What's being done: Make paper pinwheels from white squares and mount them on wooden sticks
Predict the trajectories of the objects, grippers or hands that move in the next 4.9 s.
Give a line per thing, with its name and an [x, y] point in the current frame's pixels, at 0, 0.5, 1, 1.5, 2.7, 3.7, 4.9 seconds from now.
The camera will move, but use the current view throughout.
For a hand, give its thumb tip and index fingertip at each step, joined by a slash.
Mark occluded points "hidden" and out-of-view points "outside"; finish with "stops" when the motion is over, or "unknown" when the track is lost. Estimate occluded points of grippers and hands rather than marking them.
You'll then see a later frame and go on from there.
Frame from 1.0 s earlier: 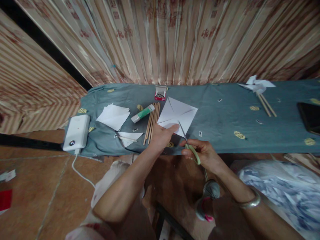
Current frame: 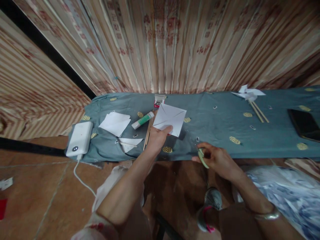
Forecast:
white paper square with diagonal cuts: [170, 119] [186, 134] [185, 134] [185, 134] [182, 133] [184, 133] [184, 134]
green-handled scissors: [201, 154] [214, 128] [209, 126] [206, 123] [209, 126] stops
green and white glue stick: [143, 120] [143, 120] [143, 120] [143, 120] [143, 120] [143, 120] [157, 117]
left hand: [174, 127]/[172, 124] [186, 140]/[182, 133] [186, 151]/[189, 141] [186, 153]/[187, 141] [183, 155]/[187, 141] [184, 157]/[188, 141] [155, 123]/[156, 120]
right hand: [193, 156]/[195, 149] [213, 129]/[219, 127] [208, 127]/[215, 125] [202, 128]/[204, 122] [193, 130]/[193, 120] [195, 140]/[186, 133] [188, 129]/[185, 124]

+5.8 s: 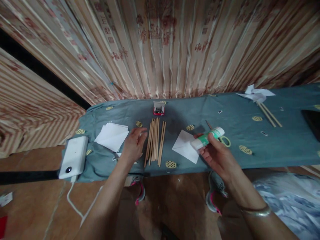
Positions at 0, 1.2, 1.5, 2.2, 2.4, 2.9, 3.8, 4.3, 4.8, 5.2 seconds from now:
green and white glue stick: [208, 138] [212, 132] [207, 133] [199, 135] [199, 135] [198, 136] [201, 139] [199, 138] [198, 139] [200, 140]
left hand: [146, 134]/[148, 131] [194, 168]/[193, 151] [194, 168]/[193, 151] [194, 169]/[194, 151] [194, 169]/[193, 151] [194, 168]/[193, 151] stops
right hand: [208, 134]/[205, 135] [205, 135]/[205, 132] [197, 139]/[201, 140] [190, 143]/[195, 142] [190, 144]/[195, 142] [188, 145]/[194, 145] [191, 147]/[192, 142] [190, 145]/[191, 141] [188, 146]/[189, 141] [190, 150]/[190, 141]

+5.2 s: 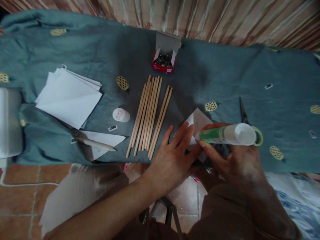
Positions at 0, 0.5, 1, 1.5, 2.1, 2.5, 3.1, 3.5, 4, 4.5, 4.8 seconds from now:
green and white glue stick: [225, 135] [229, 133] [225, 131] [224, 136] [278, 127] [270, 125] [265, 137] [256, 137] [233, 143] [228, 146] [221, 148]
white glue stick cap: [121, 115] [121, 115] [121, 115] [121, 115] [121, 115] [121, 115] [120, 116] [166, 131] [184, 149] stops
left hand: [197, 164]/[202, 145] [198, 166]/[204, 144] [198, 165]/[203, 146] [198, 165]/[200, 147] [196, 166]/[202, 147] [198, 167]/[205, 141] [126, 119]/[126, 105] [169, 141]/[164, 119] [191, 160]/[185, 137] [190, 160]/[185, 138] [184, 157]/[185, 141]
right hand: [201, 144]/[203, 129] [204, 140]/[208, 130] [201, 137]/[202, 128] [201, 144]/[201, 131] [228, 131]/[230, 125] [270, 121]/[251, 125] [267, 141]/[251, 133] [277, 143]/[261, 137] [250, 146]/[235, 145] [247, 151]/[232, 147] [234, 152]/[221, 150]

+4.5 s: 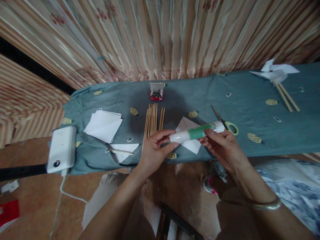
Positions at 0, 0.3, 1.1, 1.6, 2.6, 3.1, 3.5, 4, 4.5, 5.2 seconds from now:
green and white glue stick: [199, 132] [195, 133] [139, 118] stops
white glue stick cap: [175, 138] [175, 139] [144, 129] [130, 125] stops
left hand: [180, 145]/[176, 134] [178, 145]/[176, 135] [137, 126]/[135, 122] [189, 152]/[194, 146] [192, 147]/[193, 146] [190, 145]/[192, 143] [190, 146]/[193, 142] [191, 145]/[194, 144] [190, 144]/[194, 143] [190, 142]/[195, 143]
right hand: [206, 131]/[204, 133] [198, 132]/[199, 137] [199, 130]/[197, 126] [203, 150]/[193, 138] [198, 144]/[194, 143] [198, 141]/[195, 141] [196, 142]/[194, 144] [197, 140]/[195, 142] stops

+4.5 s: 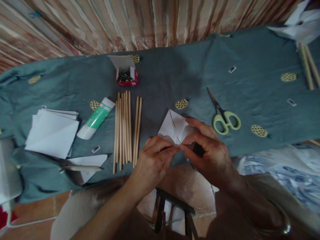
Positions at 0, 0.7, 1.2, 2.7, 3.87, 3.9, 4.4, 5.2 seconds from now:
white paper square with diagonal cuts: [177, 131] [177, 130] [177, 130] [178, 132] [176, 135] [176, 135] [176, 136] [176, 139]
left hand: [176, 152]/[182, 150] [176, 150]/[183, 149] [176, 150]/[182, 149] [177, 149]/[181, 147] [178, 157]/[180, 147] [177, 156]/[179, 146] [171, 157]/[175, 150] [175, 161]/[177, 162]
right hand: [184, 144]/[184, 146] [185, 144]/[184, 147] [185, 144]/[183, 147] [195, 141]/[186, 126] [200, 148]/[188, 142] [199, 148]/[188, 142] [198, 148]/[187, 143] [194, 156]/[187, 154]

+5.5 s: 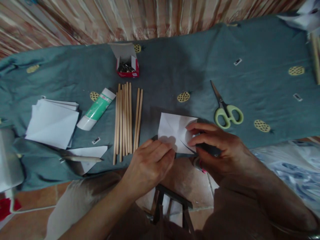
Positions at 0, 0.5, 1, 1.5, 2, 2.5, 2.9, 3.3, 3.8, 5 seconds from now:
left hand: [174, 155]/[176, 154] [174, 154]/[175, 153] [175, 156]/[181, 150] [177, 153]/[181, 150] [177, 153]/[182, 150] [177, 152]/[181, 150] [177, 151]/[179, 152] [175, 147]/[177, 148] [175, 147]/[178, 146] [179, 152]/[180, 145]
right hand: [198, 147]/[189, 146] [189, 146]/[184, 148] [183, 142]/[181, 144] [182, 141]/[181, 143] [182, 141]/[181, 142] [182, 141]/[175, 139] [184, 147]/[173, 141] [182, 146]/[172, 141] [198, 134]/[194, 112] [200, 146]/[192, 134]

